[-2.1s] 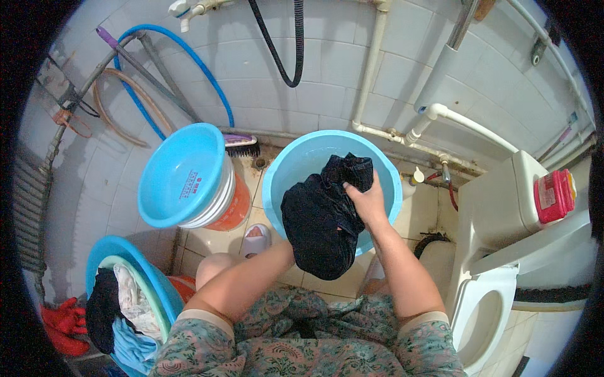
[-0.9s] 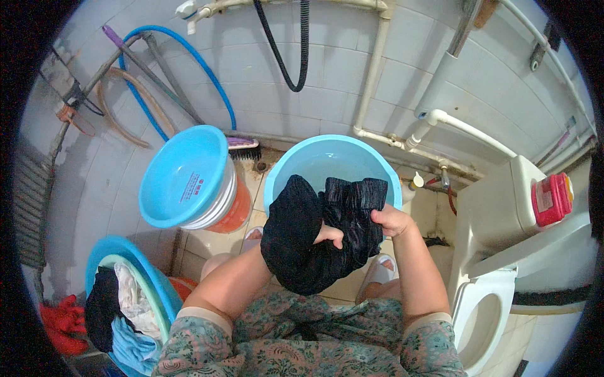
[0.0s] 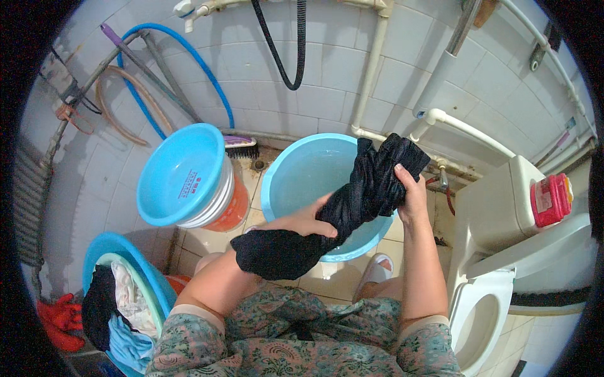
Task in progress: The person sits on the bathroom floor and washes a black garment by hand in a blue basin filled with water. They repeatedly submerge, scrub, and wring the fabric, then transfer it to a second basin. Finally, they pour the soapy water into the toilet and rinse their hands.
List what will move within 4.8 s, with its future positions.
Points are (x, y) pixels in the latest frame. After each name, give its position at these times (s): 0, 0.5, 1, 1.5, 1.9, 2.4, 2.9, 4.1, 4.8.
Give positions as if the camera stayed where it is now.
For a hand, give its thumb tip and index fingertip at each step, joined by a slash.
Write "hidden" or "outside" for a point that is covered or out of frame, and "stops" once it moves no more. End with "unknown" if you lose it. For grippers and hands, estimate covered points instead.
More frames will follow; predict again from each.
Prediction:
black garment: (344, 209) (336, 198) (317, 197) (316, 208) (315, 216) (324, 215) (343, 202) (356, 181) (338, 207)
left hand: (336, 233)/(345, 197) (319, 220)/(330, 168) (302, 212)/(319, 177) (296, 207)/(322, 215) (301, 208)/(324, 222) (318, 212)/(337, 207) (338, 234)/(324, 189) (310, 194)/(320, 207) (311, 186)/(301, 190)
right hand: (397, 167)/(392, 160) (378, 176)/(366, 173) (393, 169)/(368, 169) (419, 171)/(373, 158) (418, 173)/(374, 164) (400, 166)/(377, 161) (380, 163)/(368, 162) (428, 156)/(412, 140) (376, 183)/(362, 183)

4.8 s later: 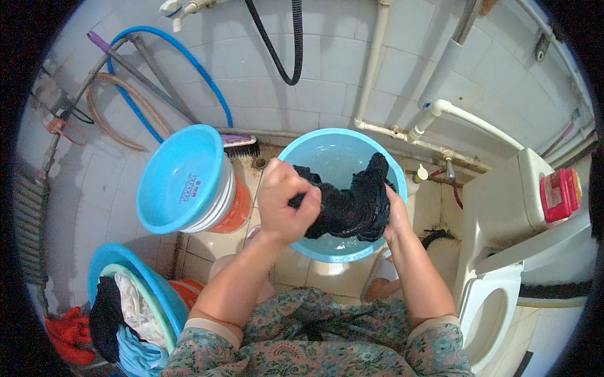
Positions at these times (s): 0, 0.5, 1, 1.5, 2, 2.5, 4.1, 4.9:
black garment: (344, 207) (331, 202) (368, 192) (338, 197) (294, 172) (132, 158) (181, 181) (181, 181)
light blue basin marked M: (340, 193) (340, 193) (340, 193) (340, 193) (340, 193) (340, 193) (358, 222) (466, 372)
left hand: (315, 189)/(305, 193) (264, 162)/(267, 151) (300, 183)/(327, 195) (289, 166)/(298, 141) (209, 159)/(239, 137) (93, 210)/(93, 178) (256, 190)/(261, 178) (463, 341)/(458, 334)
right hand: (382, 180)/(368, 180) (381, 177)/(371, 174) (414, 169)/(412, 158) (391, 169)/(381, 164) (363, 156)/(340, 155) (303, 178)/(291, 179) (449, 238)/(453, 221) outside

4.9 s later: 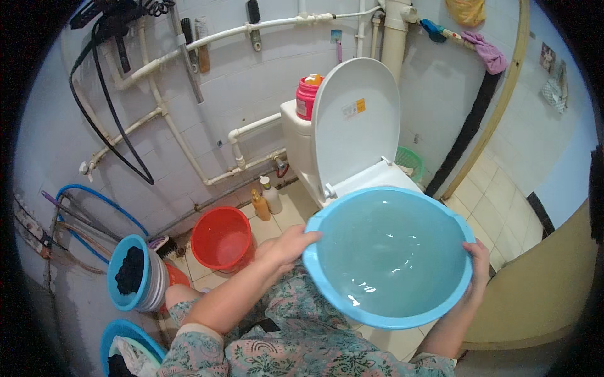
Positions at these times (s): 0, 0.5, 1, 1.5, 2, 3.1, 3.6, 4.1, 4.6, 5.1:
light blue basin marked M: (389, 256) (442, 258) (441, 251) (448, 232) (454, 219) (301, 180) (198, 210) (219, 228) (217, 225) (206, 227)
black faucet handle: (132, 13) hidden hidden hidden hidden hidden hidden hidden hidden (102, 41)
left hand: (322, 234)/(325, 237) (382, 238)/(385, 249) (379, 244)/(383, 254) (383, 255)/(389, 266) (393, 261)/(400, 273) (224, 199)/(232, 200) (158, 232)/(161, 232) (184, 247)/(178, 245) (196, 249)/(179, 240) (190, 234)/(178, 222)
right hand: (466, 244)/(461, 239) (513, 234)/(500, 237) (508, 204)/(504, 208) (491, 150)/(487, 153) (461, 120)/(460, 122) (359, 85)/(345, 65) (241, 184)/(238, 163) (252, 215)/(248, 200) (216, 175)/(218, 165) (138, 7)/(149, 13)

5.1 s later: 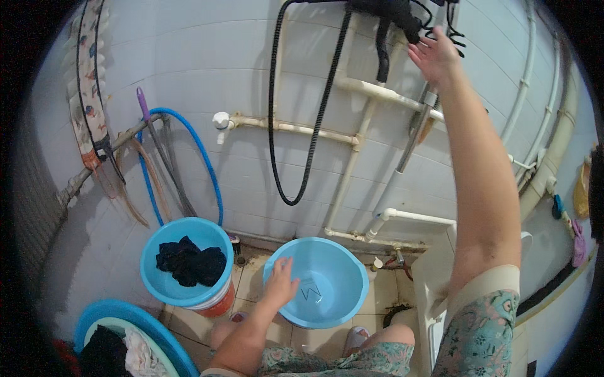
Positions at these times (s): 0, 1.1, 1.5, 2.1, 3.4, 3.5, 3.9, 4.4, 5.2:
left hand: (297, 280)/(290, 260) (318, 292)/(316, 284) (316, 336)/(318, 325) (325, 280)/(327, 277) (326, 261)/(331, 259) (328, 261)/(331, 258) (328, 262)/(330, 259) (321, 257)/(323, 256) (317, 255)/(317, 267)
right hand: (433, 28)/(421, 40) (347, 268)/(337, 267) (357, 262)/(345, 260) (361, 263)/(350, 261) (339, 260)/(339, 250) (338, 261)/(339, 249) (333, 263)/(337, 249) (340, 262)/(339, 257) (350, 259)/(351, 265)

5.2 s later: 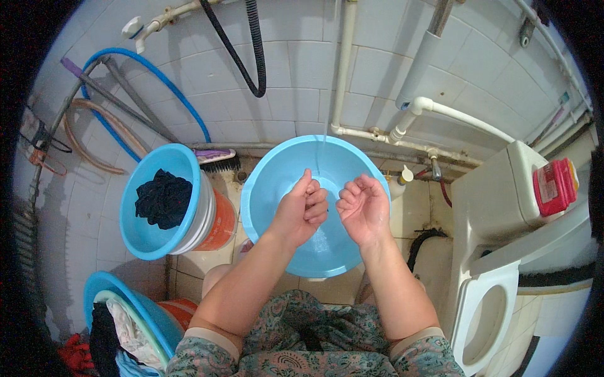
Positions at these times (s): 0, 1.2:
left hand: (309, 171)/(307, 192) (320, 201)/(348, 174)
right hand: (363, 176)/(365, 187) (363, 172)/(348, 167)

